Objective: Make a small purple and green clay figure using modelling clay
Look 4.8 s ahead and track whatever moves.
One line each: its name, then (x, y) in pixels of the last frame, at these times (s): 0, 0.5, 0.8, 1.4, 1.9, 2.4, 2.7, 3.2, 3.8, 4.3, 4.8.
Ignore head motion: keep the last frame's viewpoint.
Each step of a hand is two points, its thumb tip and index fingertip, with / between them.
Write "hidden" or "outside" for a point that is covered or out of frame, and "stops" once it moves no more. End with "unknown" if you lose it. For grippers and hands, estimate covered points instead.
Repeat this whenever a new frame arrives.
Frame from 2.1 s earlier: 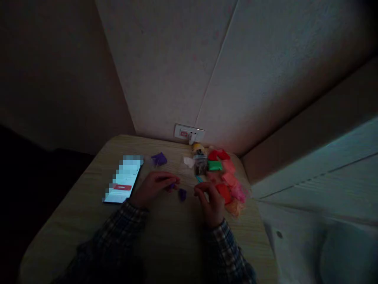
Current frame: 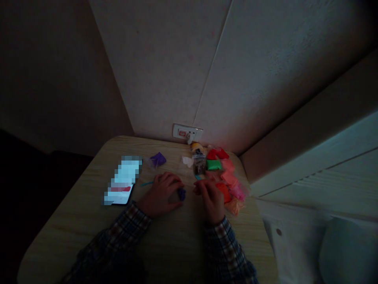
purple clay grape cluster: (182, 194) (183, 190) (181, 182) (180, 180) (180, 180) (179, 180) (180, 180) (178, 180) (178, 182) (181, 184) (181, 184)
left hand: (180, 204)/(185, 187) (180, 196)/(184, 185) (182, 189)/(182, 176) (181, 187)/(179, 174) (181, 188)/(179, 174) (180, 188)/(179, 174) (181, 189)/(180, 174) (181, 192)/(177, 173) (181, 193)/(176, 175) (184, 195)/(179, 179) (184, 194)/(179, 179)
right hand: (200, 183)/(195, 186) (199, 183)/(197, 180) (196, 185)/(197, 186) (193, 189)/(195, 189) (194, 188)/(192, 187) (195, 187)/(190, 191) (194, 188)/(190, 188) (193, 194)/(195, 193) (194, 193)/(190, 191) (194, 194)/(192, 196) (190, 196)/(190, 196)

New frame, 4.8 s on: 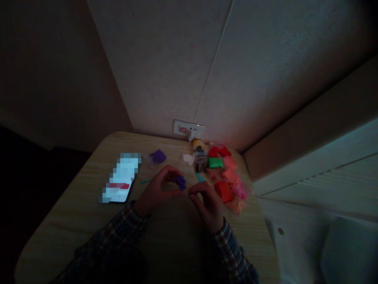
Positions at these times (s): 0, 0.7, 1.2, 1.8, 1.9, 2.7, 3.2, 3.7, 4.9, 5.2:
purple clay grape cluster: (181, 183) (182, 184) (183, 185) (183, 186) (183, 186) (184, 186) (184, 187) (184, 187) (181, 194) (181, 193)
left hand: (184, 193)/(179, 177) (186, 195)/(181, 179) (187, 195)/(182, 180) (188, 195)/(182, 180) (187, 195)/(182, 180) (187, 195)/(185, 180) (187, 197)/(185, 179) (187, 196)/(186, 181) (181, 201)/(186, 188) (181, 201)/(185, 188)
right hand: (190, 195)/(190, 195) (191, 193)/(190, 195) (191, 194)/(190, 196) (190, 194)/(189, 196) (189, 194)/(190, 194) (188, 195)/(191, 191) (189, 195)/(190, 188) (188, 193)/(190, 186) (201, 184)/(198, 182) (201, 184)/(198, 181)

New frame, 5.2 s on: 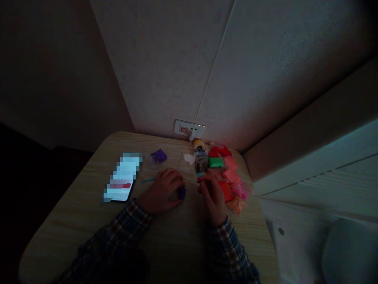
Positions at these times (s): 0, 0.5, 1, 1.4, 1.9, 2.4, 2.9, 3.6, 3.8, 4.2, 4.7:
small smooth purple clay lump: hidden hidden hidden (163, 182) (163, 181) (165, 175) (170, 176) (181, 190) (183, 192) (184, 194) hidden
left hand: (181, 200)/(186, 188) (171, 194)/(175, 178) (167, 190)/(171, 182) (166, 186)/(169, 178) (163, 183)/(167, 180) (164, 178)/(170, 173) (170, 179)/(175, 174) (183, 193)/(183, 187) (185, 197)/(181, 186) (186, 201)/(186, 186) (184, 199)/(183, 190)
right hand: (202, 184)/(199, 181) (198, 185)/(195, 181) (183, 202)/(182, 187) (184, 204)/(179, 189) (183, 201)/(180, 186) (179, 203)/(177, 187) (191, 193)/(184, 184) (185, 195)/(183, 185) (185, 196)/(182, 190) (188, 196)/(186, 198) (186, 197)/(184, 199)

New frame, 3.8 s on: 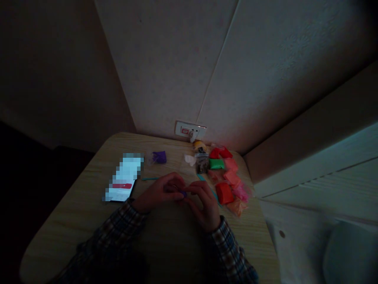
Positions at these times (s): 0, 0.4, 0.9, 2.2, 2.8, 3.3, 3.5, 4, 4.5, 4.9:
small smooth purple clay lump: (184, 193) (185, 195) hidden (182, 193) (175, 185) (166, 178) (168, 183) (169, 188) (169, 187) hidden
left hand: (186, 198)/(182, 187) (187, 202)/(187, 188) (185, 200)/(184, 191) (186, 194)/(183, 192) (181, 191)/(180, 184) (169, 180)/(172, 178) (172, 186)/(173, 180) (167, 194)/(178, 185) (181, 204)/(183, 184) (181, 207)/(184, 183)
right hand: (186, 197)/(183, 191) (188, 197)/(187, 199) (187, 198)/(185, 200) (190, 196)/(184, 193) (194, 191)/(191, 190) (195, 189)/(193, 182) (194, 189)/(193, 191) (197, 187)/(196, 187) (199, 187)/(196, 184) (200, 186)/(195, 183)

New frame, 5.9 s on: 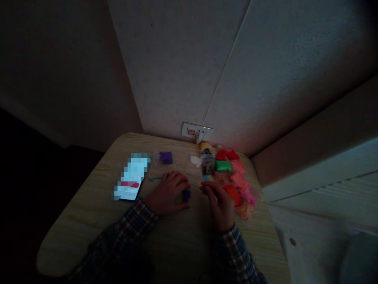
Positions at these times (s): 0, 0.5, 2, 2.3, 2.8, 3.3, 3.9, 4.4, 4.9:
purple clay grape cluster: (186, 195) (187, 195) (186, 196) (186, 196) (188, 191) (185, 184) (188, 184) (191, 187) (182, 175)
left hand: (188, 208)/(192, 188) (188, 209)/(191, 190) (186, 208)/(192, 192) (185, 205)/(192, 192) (186, 197)/(194, 184) (183, 199)/(188, 177) (183, 193)/(191, 178) (185, 188)/(194, 183) (177, 174)/(181, 170)

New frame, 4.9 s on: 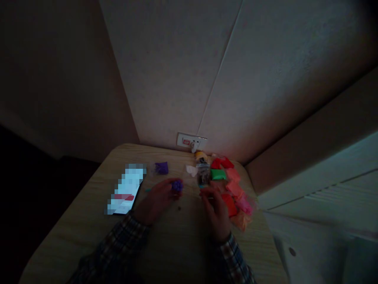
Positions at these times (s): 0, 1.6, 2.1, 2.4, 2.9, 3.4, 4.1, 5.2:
purple clay grape cluster: (177, 187) (169, 181) (171, 184) (172, 185) (174, 184) (171, 184) (164, 195) (174, 218)
left hand: (172, 185)/(177, 181) (165, 180)/(169, 175) (167, 183)/(171, 178) (170, 183)/(172, 178) (171, 185)/(173, 176) (170, 181)/(173, 173) (162, 178)/(175, 173) (186, 195)/(202, 205)

